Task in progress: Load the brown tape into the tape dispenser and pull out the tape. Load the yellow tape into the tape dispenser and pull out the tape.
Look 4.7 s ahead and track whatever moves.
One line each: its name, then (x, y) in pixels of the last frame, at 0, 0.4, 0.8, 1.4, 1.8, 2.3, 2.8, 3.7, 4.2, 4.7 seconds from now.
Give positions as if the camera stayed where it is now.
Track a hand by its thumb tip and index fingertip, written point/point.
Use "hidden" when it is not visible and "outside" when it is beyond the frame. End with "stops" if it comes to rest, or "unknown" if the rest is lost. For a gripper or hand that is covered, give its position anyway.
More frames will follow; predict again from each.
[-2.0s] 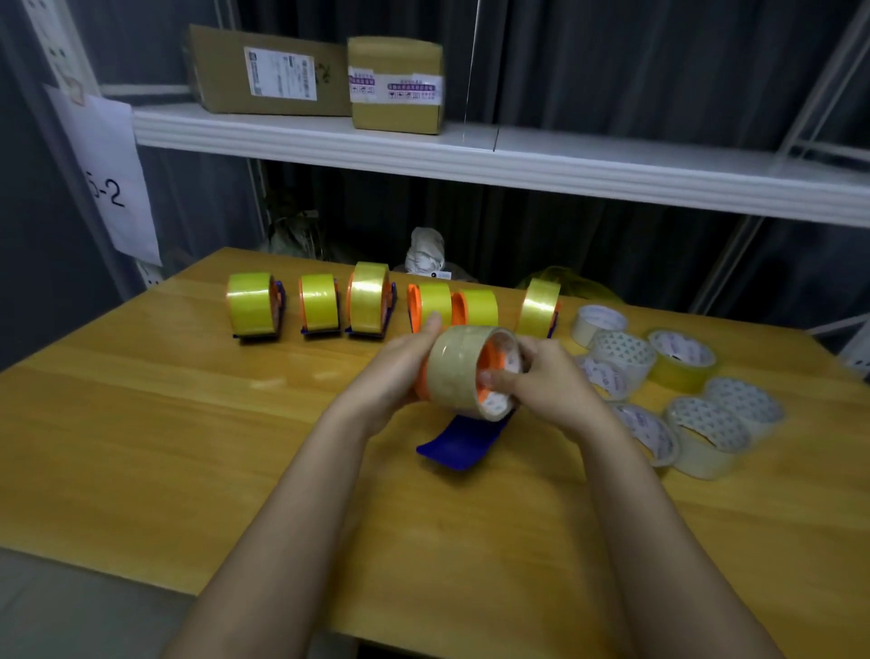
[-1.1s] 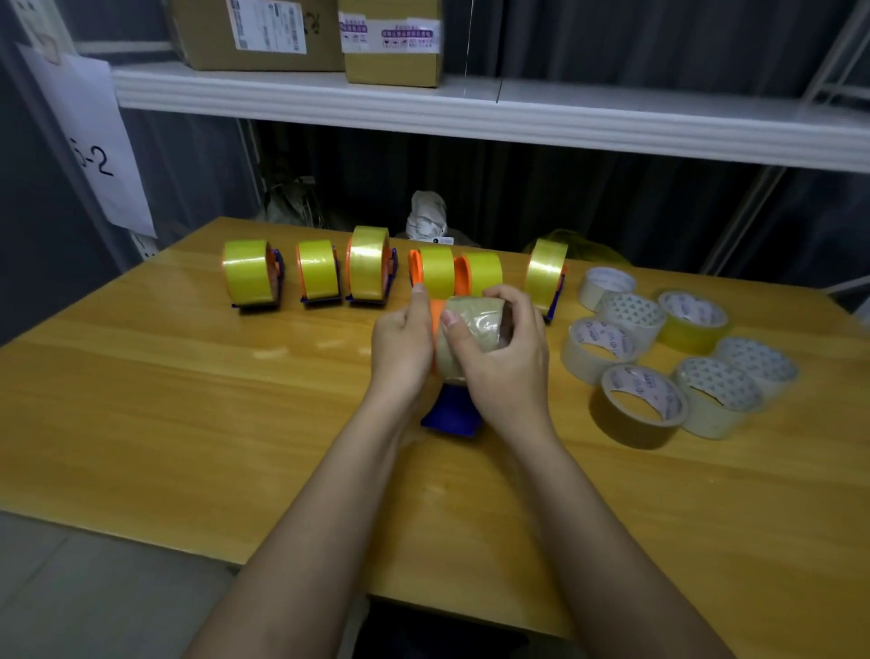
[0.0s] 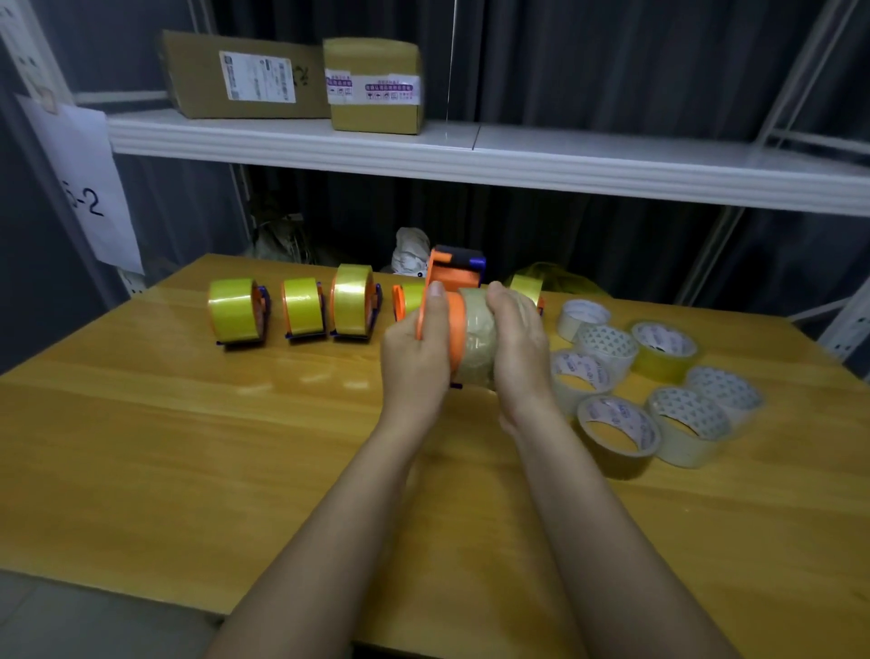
orange and blue tape dispenser: (446, 310) (428, 340) (496, 319) (639, 264) (659, 262) (642, 263) (629, 246) (555, 319) (446, 399) (449, 383)
pale brown tape roll: (478, 337) (521, 323) (589, 354) (724, 328) (734, 343) (736, 351) (739, 360) stops
yellow tape roll: (662, 352) (662, 352) (662, 352) (662, 352) (662, 352) (662, 352) (664, 313) (637, 334) (501, 409) (485, 408)
left hand: (451, 283)/(466, 339) (383, 275)/(402, 314) (501, 287)/(492, 344) (698, 272)/(649, 307) (704, 269)/(675, 298) (674, 256)/(648, 292) (649, 233)/(624, 277) (533, 231)/(552, 287) (427, 333)/(438, 393) (454, 358)/(451, 411)
right hand: (488, 288)/(476, 291) (517, 288)/(527, 272) (572, 329)/(597, 299) (719, 292)/(743, 286) (707, 326)/(741, 312) (655, 366)/(646, 303) (642, 332)/(678, 271) (642, 301)/(606, 306) (528, 372)/(482, 366) (509, 381)/(469, 380)

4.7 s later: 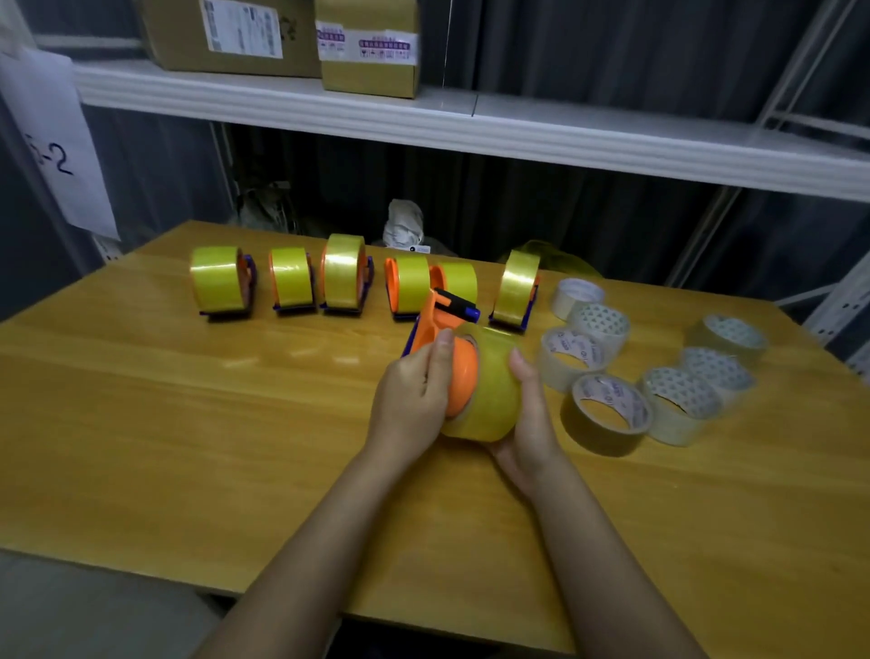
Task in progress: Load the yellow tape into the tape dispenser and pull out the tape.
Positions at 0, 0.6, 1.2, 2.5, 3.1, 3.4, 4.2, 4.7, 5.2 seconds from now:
orange and blue tape dispenser: (446, 356) (447, 392) (455, 382) (491, 371) (485, 392) (472, 415) (452, 412) stops
yellow tape roll: (481, 383) (480, 383) (469, 413) (498, 338) (483, 353) (458, 380) (438, 379) (445, 380) (452, 384)
left hand: (452, 331)/(447, 385) (416, 316)/(477, 341) (410, 311)/(472, 381) (420, 298)/(464, 301) (460, 295)/(484, 325) (466, 329)/(480, 350) (433, 348)/(468, 379) (435, 366)/(465, 349) (437, 371)/(467, 350)
right hand: (507, 356)/(465, 355) (487, 363)/(503, 321) (528, 312)/(465, 317) (589, 301)/(532, 317) (541, 270)/(493, 328) (499, 275)/(470, 307) (419, 451)/(449, 311) (432, 411)/(478, 305) (437, 405)/(473, 315)

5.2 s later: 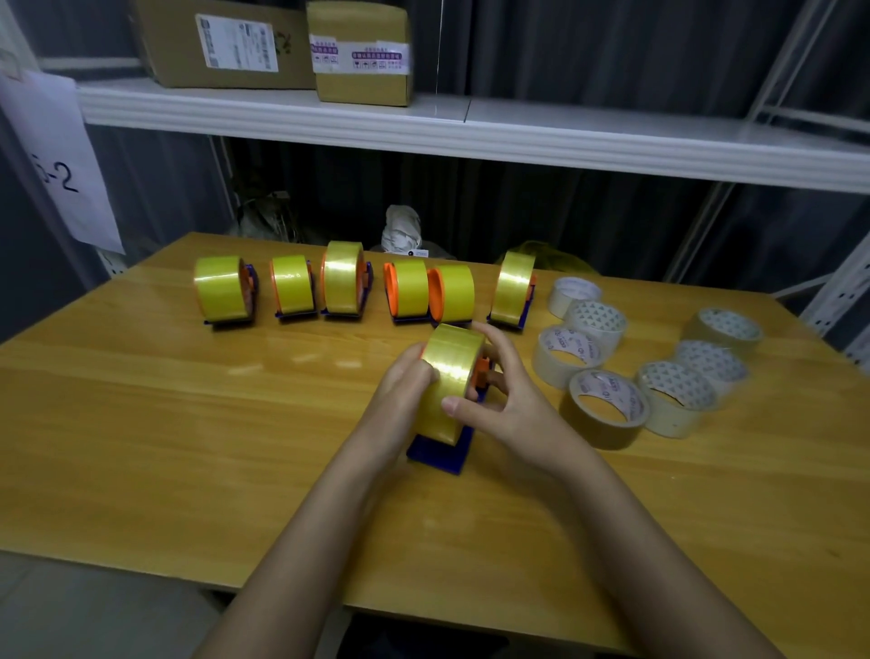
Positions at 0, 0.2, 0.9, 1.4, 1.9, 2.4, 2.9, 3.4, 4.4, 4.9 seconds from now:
orange and blue tape dispenser: (454, 412) (454, 412) (446, 410) (445, 397) (448, 392) (449, 392) (445, 392) (435, 389) (425, 397) (423, 397)
yellow tape roll: (450, 383) (450, 385) (461, 397) (475, 407) (484, 403) (489, 409) (486, 408) (475, 393) (464, 393) (459, 390)
left hand: (436, 371)/(465, 350) (444, 344)/(462, 351) (458, 368)/(472, 356) (488, 432)/(481, 357) (508, 424)/(484, 348) (509, 435)/(491, 357) (507, 433)/(483, 354) (507, 420)/(464, 347) (504, 413)/(451, 359) (497, 409)/(457, 365)
right hand: (437, 404)/(470, 315) (435, 419)/(464, 322) (458, 388)/(452, 330) (483, 384)/(475, 356) (480, 398)/(486, 368) (496, 386)/(499, 371) (480, 407)/(493, 373) (486, 394)/(484, 374) (492, 386)/(485, 369) (479, 386)/(477, 383)

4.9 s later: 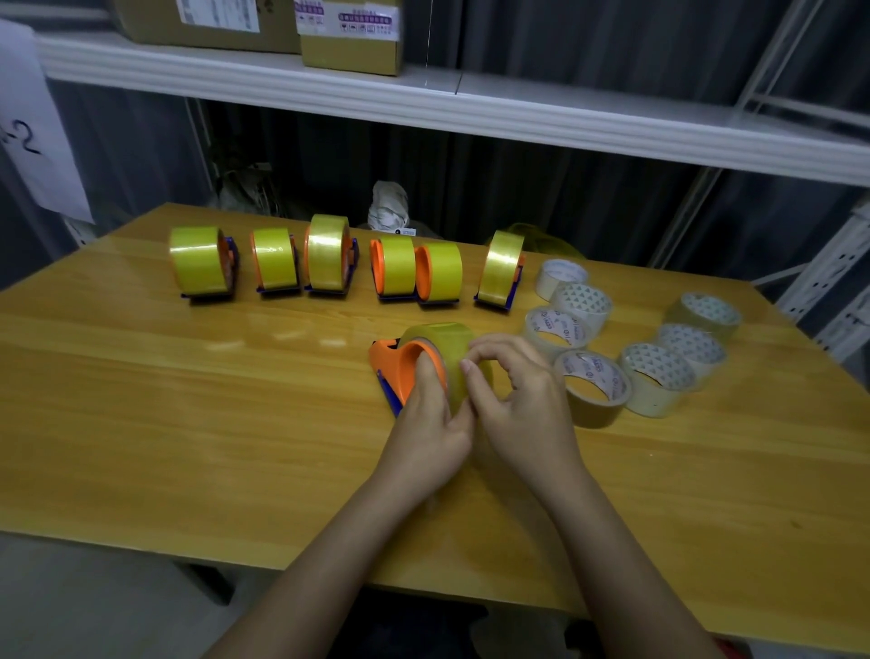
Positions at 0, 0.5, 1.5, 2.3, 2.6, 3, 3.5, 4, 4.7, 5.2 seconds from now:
orange and blue tape dispenser: (408, 374) (406, 374) (425, 371) (421, 380) (422, 382) (425, 382) (433, 383) (448, 395) (448, 404) (434, 406)
yellow tape roll: (444, 367) (441, 367) (445, 386) (425, 390) (430, 393) (433, 395) (441, 400) (432, 411) (421, 408) (427, 411)
left hand: (483, 386)/(443, 342) (483, 388)/(442, 340) (456, 367)/(451, 360) (449, 358)/(424, 391) (450, 361)/(430, 381) (452, 365)/(437, 387) (462, 370)/(445, 394) (447, 387)/(433, 404) (423, 375)/(408, 405) (447, 387)/(426, 407)
right hand: (465, 362)/(463, 359) (468, 353)/(459, 355) (468, 319)/(464, 337) (467, 328)/(454, 338) (450, 328)/(460, 351) (467, 344)/(467, 357) (471, 348)/(469, 359) (494, 341)/(490, 355) (526, 334)/(509, 333) (460, 351)/(464, 384)

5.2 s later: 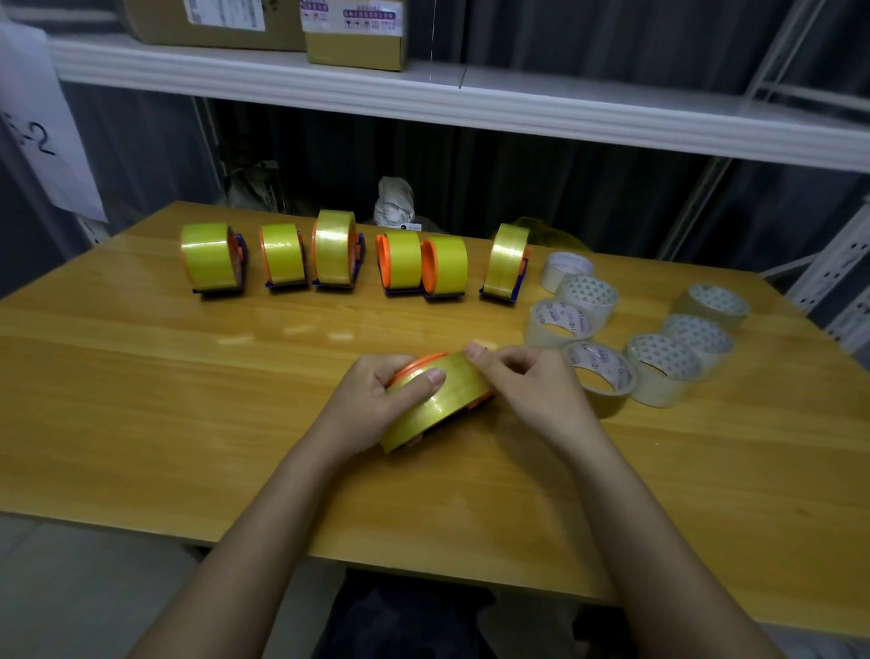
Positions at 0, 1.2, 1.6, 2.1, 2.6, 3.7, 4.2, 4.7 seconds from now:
orange and blue tape dispenser: (440, 394) (453, 400) (460, 389) (460, 371) (461, 353) (454, 352) (456, 353) (446, 340)
yellow tape roll: (434, 399) (419, 379) (424, 375) (416, 362) (421, 351) (412, 351) stops
left hand: (453, 375)/(433, 395) (474, 361)/(448, 321) (460, 369)/(437, 326) (462, 369)/(425, 319) (458, 362)/(418, 304) (443, 364)/(404, 311) (437, 377)/(399, 323) (451, 363)/(417, 299)
right hand: (466, 340)/(469, 373) (468, 316)/(479, 332) (512, 334)/(518, 345) (536, 308)/(538, 319) (533, 323)/(547, 338) (538, 304)/(540, 307) (537, 301)/(532, 313) (521, 280)/(519, 295)

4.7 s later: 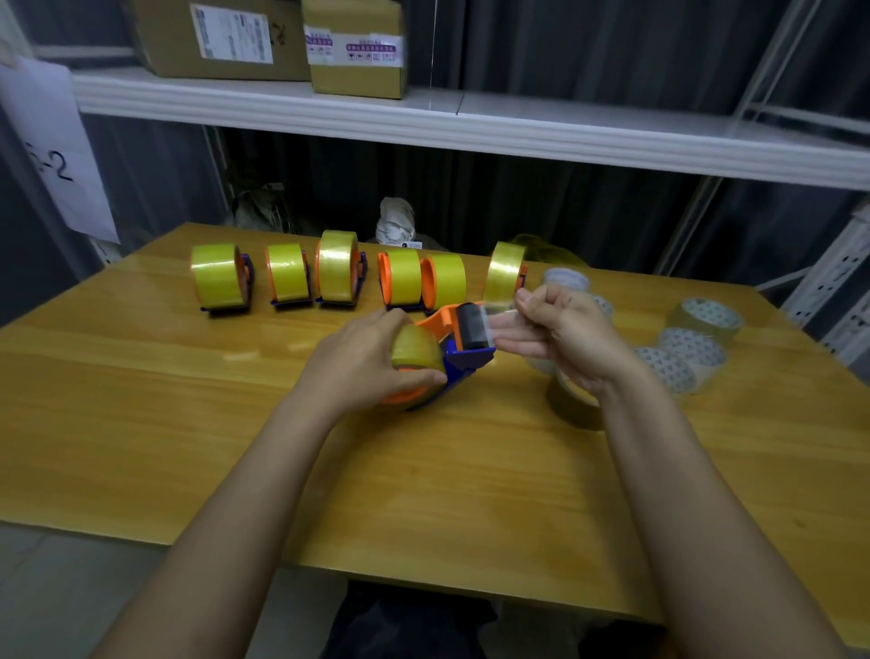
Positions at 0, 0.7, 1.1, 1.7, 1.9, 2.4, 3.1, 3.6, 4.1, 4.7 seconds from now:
orange and blue tape dispenser: (443, 353) (409, 325) (423, 315) (425, 319) (429, 319) (429, 317) (422, 324) (416, 287) (360, 322) (293, 361)
yellow tape roll: (411, 364) (375, 348) (389, 330) (392, 333) (394, 335) (396, 338) (400, 345) (397, 316) (346, 345) (289, 354)
left hand: (449, 375)/(416, 314) (405, 341)/(377, 299) (417, 328)/(379, 281) (422, 334)/(384, 284) (425, 335)/(386, 287) (425, 337)/(387, 290) (426, 325)/(384, 295) (414, 274)/(371, 257) (322, 295)/(332, 296) (276, 282)/(280, 325)
right hand: (515, 294)/(513, 309) (594, 298)/(596, 283) (506, 281)/(497, 273) (497, 271)/(490, 270) (495, 277)/(486, 277) (491, 277)/(485, 273) (468, 319)/(458, 312) (422, 278)/(424, 254) (331, 320)/(344, 313) (277, 299)/(299, 330)

